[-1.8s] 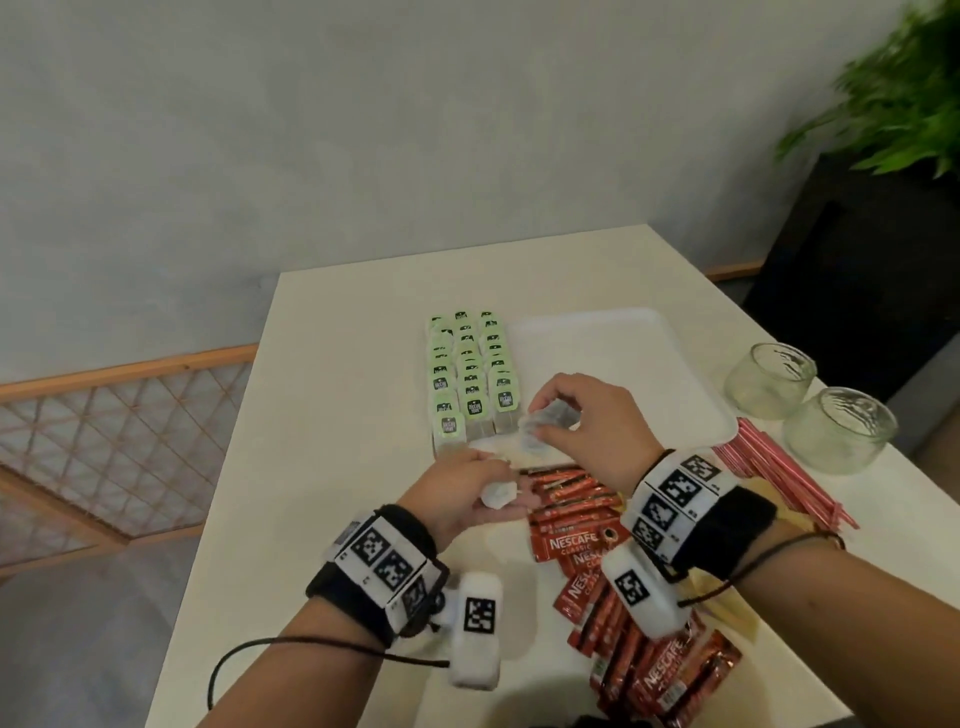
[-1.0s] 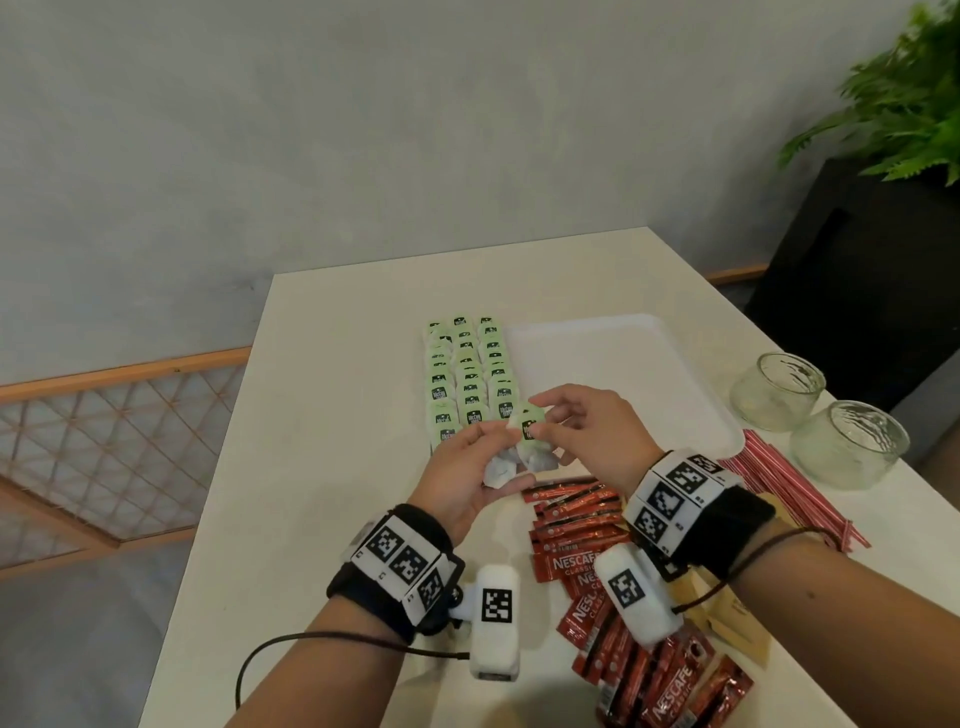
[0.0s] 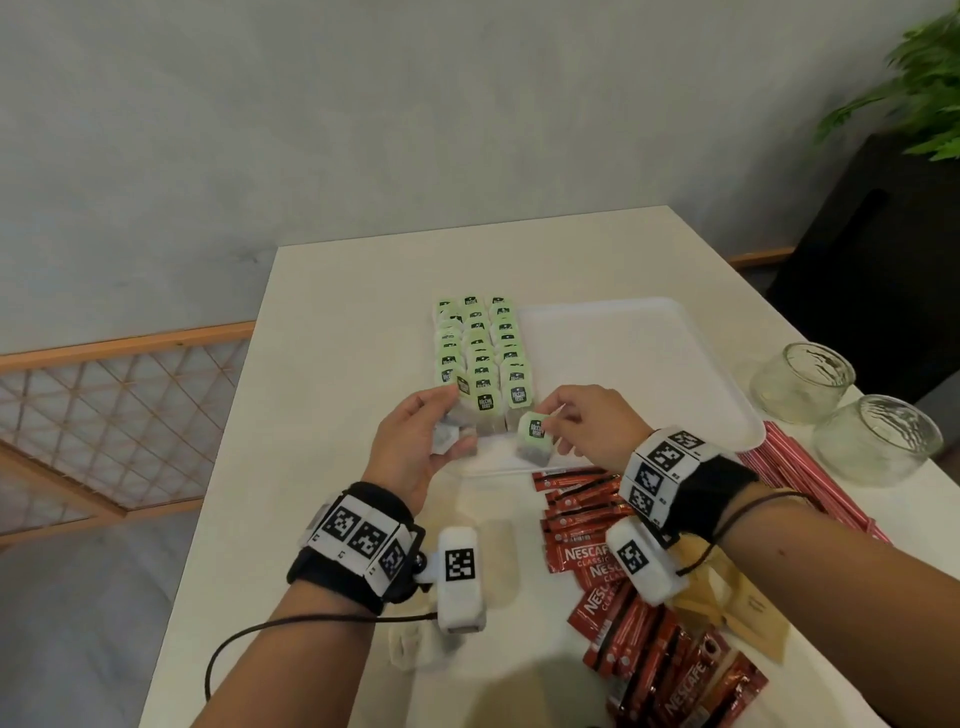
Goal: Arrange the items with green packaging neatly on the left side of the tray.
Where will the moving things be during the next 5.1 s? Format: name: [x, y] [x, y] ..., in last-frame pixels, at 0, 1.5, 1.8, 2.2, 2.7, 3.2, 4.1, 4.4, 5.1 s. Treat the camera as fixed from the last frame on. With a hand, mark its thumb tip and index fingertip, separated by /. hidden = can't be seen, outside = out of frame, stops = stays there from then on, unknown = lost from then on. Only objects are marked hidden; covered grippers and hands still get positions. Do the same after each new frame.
green-label tea bag: [534, 437] [544, 432] [521, 416] [521, 407] stops
green-label tea bag: [446, 437] [454, 426] [447, 417] [467, 409] [453, 428] [455, 437] [457, 421] stops
green-label tea bag: hidden hidden hidden hidden [469, 597] [469, 597] [508, 572] [526, 528] [542, 458]
green-label tea bag: hidden hidden [447, 627] [447, 627] [447, 627] [447, 627] [489, 575] [505, 522] [515, 474]
left hand: [456, 391]/[461, 394] [449, 392]/[456, 382] [433, 391]/[434, 372] [456, 400]/[454, 389] [442, 437]/[433, 420] [436, 442]/[438, 428] [497, 593]/[491, 563] [526, 549]/[517, 520] [531, 439]/[532, 431]
right hand: [545, 421]/[537, 418] [541, 421]/[537, 416] [524, 405]/[520, 396] [497, 422]/[487, 388] [486, 434]/[493, 430] [460, 433]/[463, 422] [507, 606]/[503, 561] [524, 555]/[530, 520] [537, 477]/[521, 465]

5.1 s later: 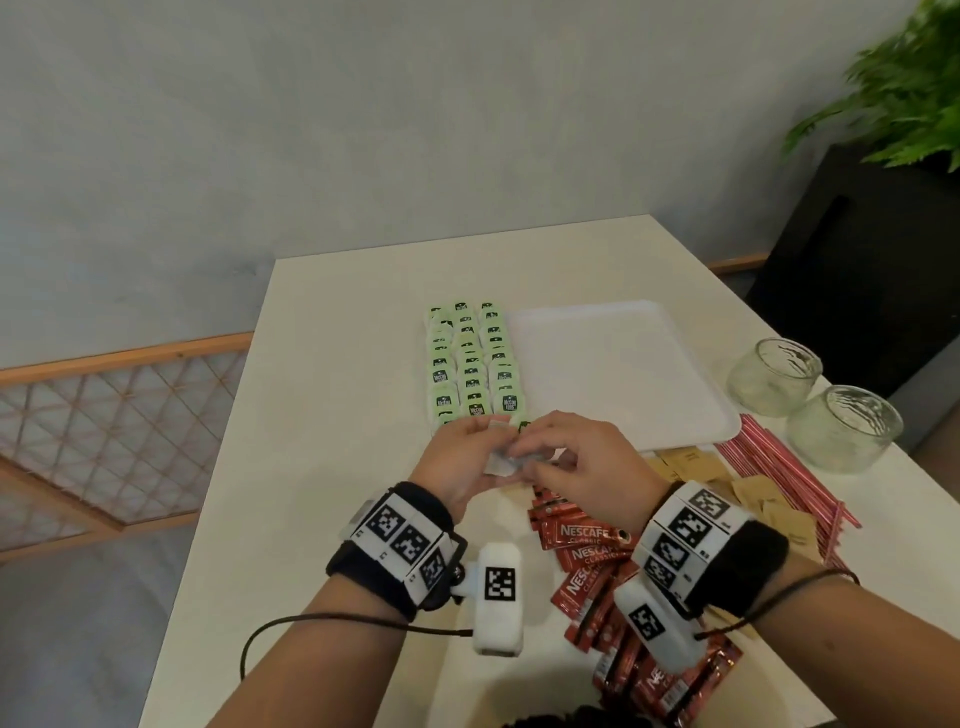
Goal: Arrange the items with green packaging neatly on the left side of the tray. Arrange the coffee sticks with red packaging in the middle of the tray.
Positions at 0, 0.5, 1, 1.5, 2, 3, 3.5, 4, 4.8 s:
green-label tea bag: [525, 447] [520, 424] [490, 441] [489, 430] stops
green-label tea bag: [501, 464] [469, 418] [422, 424] [448, 429] [473, 428] [517, 427] [513, 432] [516, 424] [516, 424]
green-label tea bag: hidden [466, 440] [410, 426] [429, 421] [438, 426] [454, 434] stops
left hand: [516, 432]/[517, 424] [458, 441]/[466, 390] [421, 433]/[445, 396] [443, 437]/[440, 370] [490, 371]/[487, 402] [449, 437]/[430, 460] [462, 448]/[444, 438] [512, 433]/[508, 430] [605, 510]/[575, 467]
right hand: [522, 466]/[507, 456] [535, 406]/[532, 408] [491, 420]/[487, 423] [474, 396]/[472, 391] [492, 389]/[502, 393] [526, 417]/[526, 411] [521, 440]/[530, 417] [581, 412]/[584, 396] [614, 517]/[599, 485]

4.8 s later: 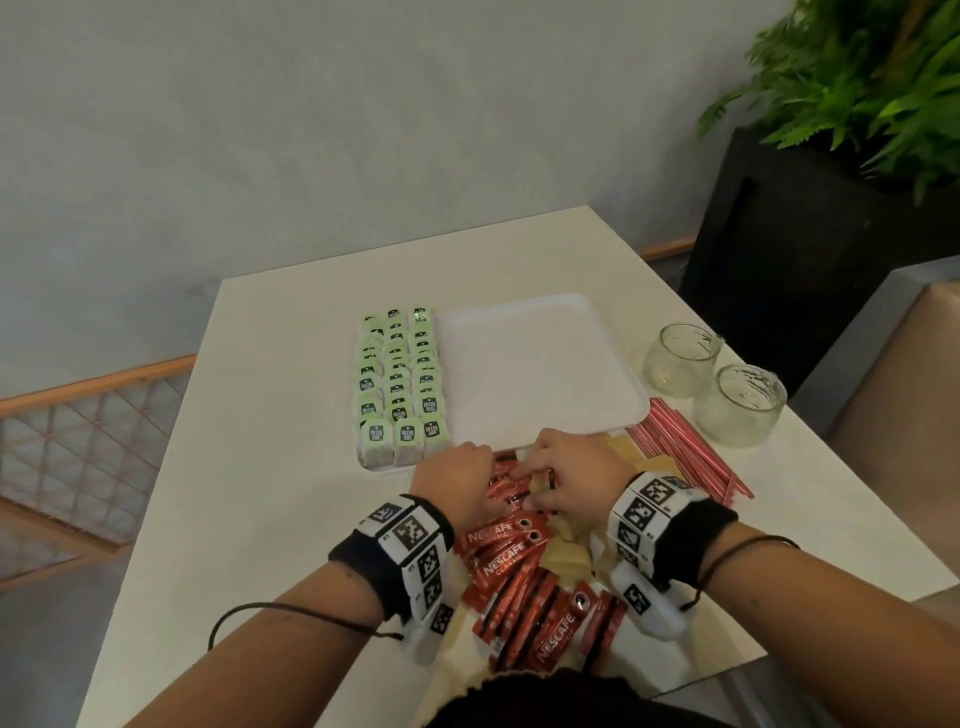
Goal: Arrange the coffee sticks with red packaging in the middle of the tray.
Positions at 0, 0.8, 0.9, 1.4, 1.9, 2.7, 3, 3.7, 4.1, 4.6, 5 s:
red Nescafe coffee stick: hidden [478, 476] [473, 479] [466, 472] [494, 384] [475, 332] [481, 319] [458, 320] stops
red Nescafe coffee stick: hidden [465, 455] [460, 454] [426, 428] [439, 360] [435, 315] [396, 302] [388, 300] [412, 320] [458, 331] [462, 322]
red Nescafe coffee stick: hidden hidden hidden [425, 422] [430, 358] [429, 313] [388, 300] [379, 300] [404, 305] [402, 324] [414, 313]
red Nescafe coffee stick: hidden hidden hidden [420, 418] [424, 356] [423, 309] [381, 298] [370, 295] [398, 301] [395, 322] [410, 310]
left hand: [514, 500]/[489, 462] [446, 472]/[444, 480] [450, 466]/[443, 474] [441, 445]/[427, 448] [463, 374]/[466, 380] [453, 330]/[453, 327] [406, 307]/[404, 321] [383, 293]/[397, 306] [411, 305]/[427, 321] [418, 322]/[429, 339] [434, 320]/[444, 325]
right hand: [519, 506]/[510, 477] [493, 479]/[477, 454] [484, 484]/[474, 461] [496, 484]/[499, 479] [519, 395]/[522, 391] [500, 329]/[496, 331] [508, 314]/[501, 315] [475, 311]/[478, 316] [460, 286]/[467, 303] [490, 313]/[486, 323] [496, 308]/[487, 321]

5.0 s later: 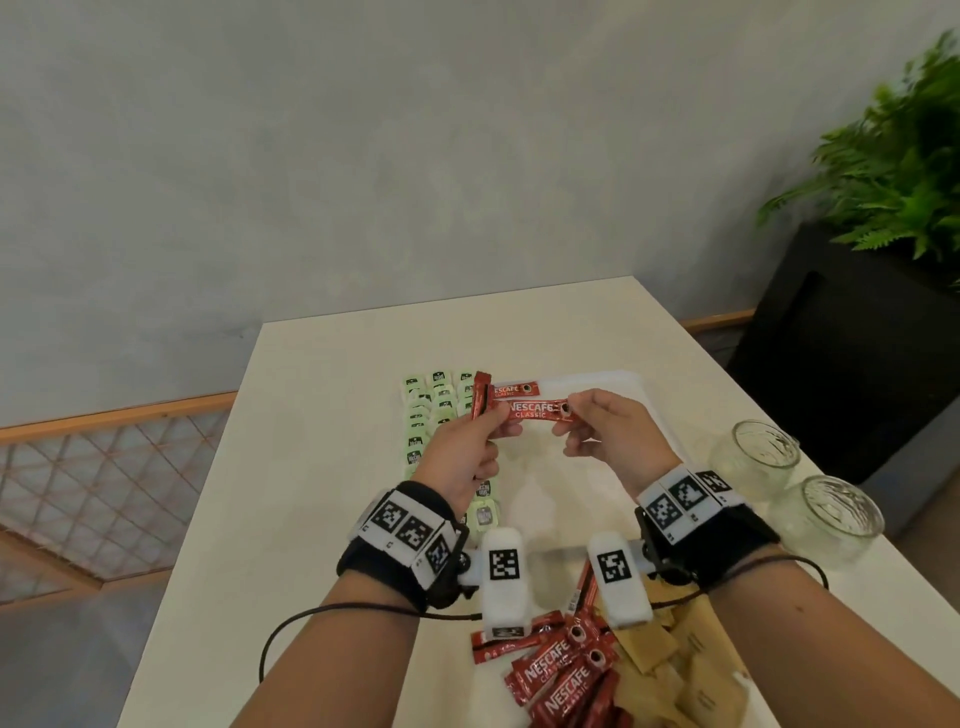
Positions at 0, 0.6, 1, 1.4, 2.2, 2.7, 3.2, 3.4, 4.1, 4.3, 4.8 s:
red Nescafe coffee stick: [534, 410] [533, 422] [524, 410] [530, 409] [513, 397] stops
red Nescafe coffee stick: [483, 395] [494, 404] [479, 395] [433, 379] [446, 394] [511, 439] [512, 439] [511, 438] [529, 419] [520, 414] [517, 406]
red Nescafe coffee stick: [478, 392] [488, 400] [473, 391] [426, 371] [435, 389] [493, 417] [485, 431] [479, 427] [421, 369] [424, 378] [426, 392]
left hand: [504, 404]/[513, 410] [517, 410]/[522, 426] [502, 401]/[509, 412] [439, 391]/[454, 384] [456, 395]/[464, 399] [530, 443]/[516, 430] [508, 433]/[508, 453] [497, 427]/[499, 447] [426, 378]/[443, 391] [428, 385]/[444, 399] [429, 411]/[443, 410]
right hand: [570, 398]/[560, 411] [538, 421]/[541, 425] [553, 406]/[549, 409] [555, 407]/[556, 410] [532, 384]/[542, 389] [529, 425]/[518, 428] [510, 445]/[510, 442] [522, 437]/[529, 439] [553, 410]/[560, 407] [540, 405]/[555, 398] [531, 396]/[552, 390]

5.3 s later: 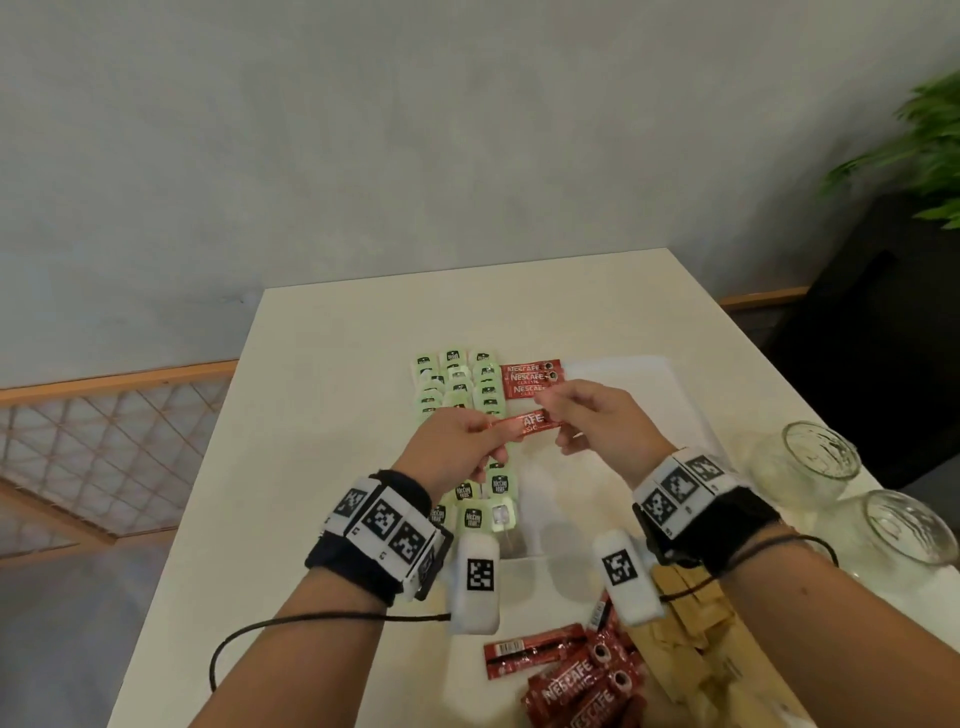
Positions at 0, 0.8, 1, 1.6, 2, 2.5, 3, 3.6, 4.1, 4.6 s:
red Nescafe coffee stick: [525, 425] [531, 393] [561, 395] [537, 401] stops
red Nescafe coffee stick: [603, 611] [603, 611] [603, 611] [603, 611] [603, 611] [614, 593] [608, 589] [609, 539] [598, 500] [583, 434]
red Nescafe coffee stick: hidden hidden hidden hidden hidden [591, 656] [585, 644] [574, 568] [548, 490] [520, 426]
red Nescafe coffee stick: hidden hidden hidden hidden hidden hidden [572, 627] [560, 559] [534, 491] [507, 428]
red Nescafe coffee stick: hidden hidden hidden hidden hidden hidden [565, 611] [548, 551] [524, 490] [500, 426]
left hand: [519, 419]/[520, 434] [508, 396]/[508, 388] [476, 369]/[482, 364] [453, 376]/[463, 372] [471, 379]/[480, 374] [588, 674]/[551, 602] [571, 654]/[543, 618] [555, 575]/[539, 573] [585, 500]/[561, 515] [546, 436]/[531, 460]
right hand: [545, 396]/[539, 405] [567, 389]/[558, 387] [595, 388]/[585, 389] [562, 394]/[583, 386] [562, 381]/[586, 378] [639, 608]/[621, 579] [617, 611]/[601, 606] [619, 543]/[609, 540] [605, 494]/[597, 508] [613, 443]/[616, 447]

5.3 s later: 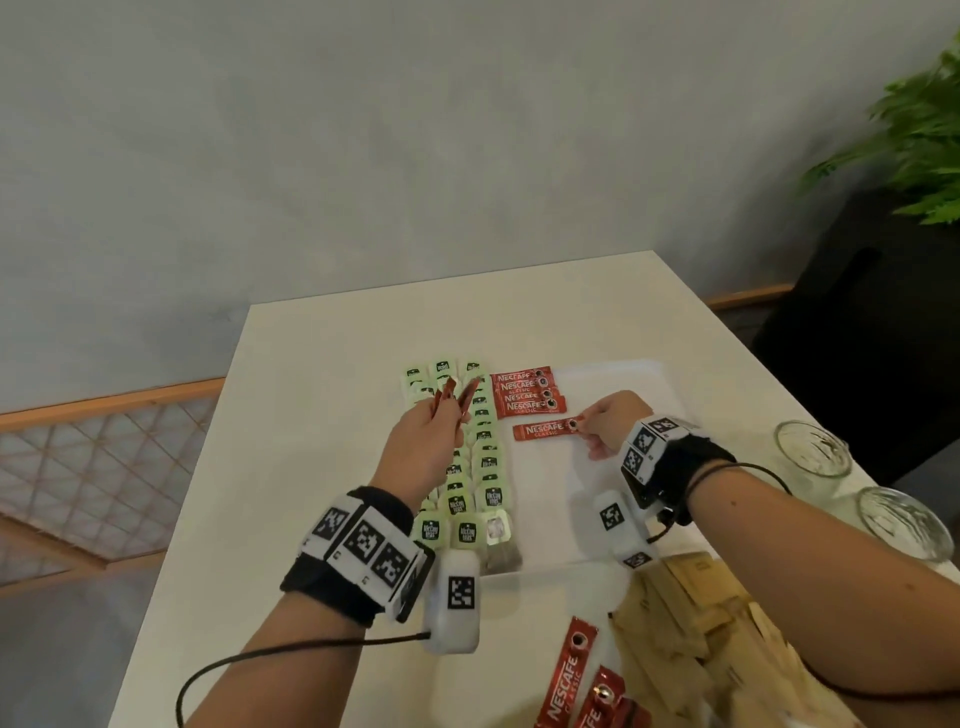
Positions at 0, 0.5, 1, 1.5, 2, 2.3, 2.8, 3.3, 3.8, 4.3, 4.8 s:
red Nescafe coffee stick: [547, 428] [531, 415] stops
red Nescafe coffee stick: [468, 398] [470, 398] [519, 427] [543, 465] [529, 470] [525, 452] [561, 440] [534, 425] [534, 421] hidden hidden
red Nescafe coffee stick: [449, 392] [452, 398] [483, 430] [485, 447] [492, 444] [482, 427] [453, 402] [455, 403] [478, 424] [532, 437] [534, 448]
red Nescafe coffee stick: [438, 401] [438, 404] [474, 433] [470, 447] [474, 444] [466, 429] [441, 407] [441, 408] [455, 424] [475, 422] [506, 434]
left hand: [452, 405]/[466, 420] [464, 406]/[472, 407] [511, 437]/[508, 436] [528, 452]/[519, 442] [530, 453]/[521, 467] [508, 434]/[503, 450] [462, 419]/[473, 417] [455, 420]/[476, 416] [479, 423]/[497, 436] [504, 413]/[507, 447] [551, 445]/[543, 465]
right hand: [577, 429]/[581, 427] [561, 412]/[569, 403] [544, 380]/[536, 413] [570, 445]/[561, 419] [530, 462]/[533, 453] [548, 430]/[556, 427] [592, 421]/[593, 426] [561, 413]/[578, 409] [555, 391]/[573, 401] [567, 415]/[560, 426] [545, 452]/[545, 443]

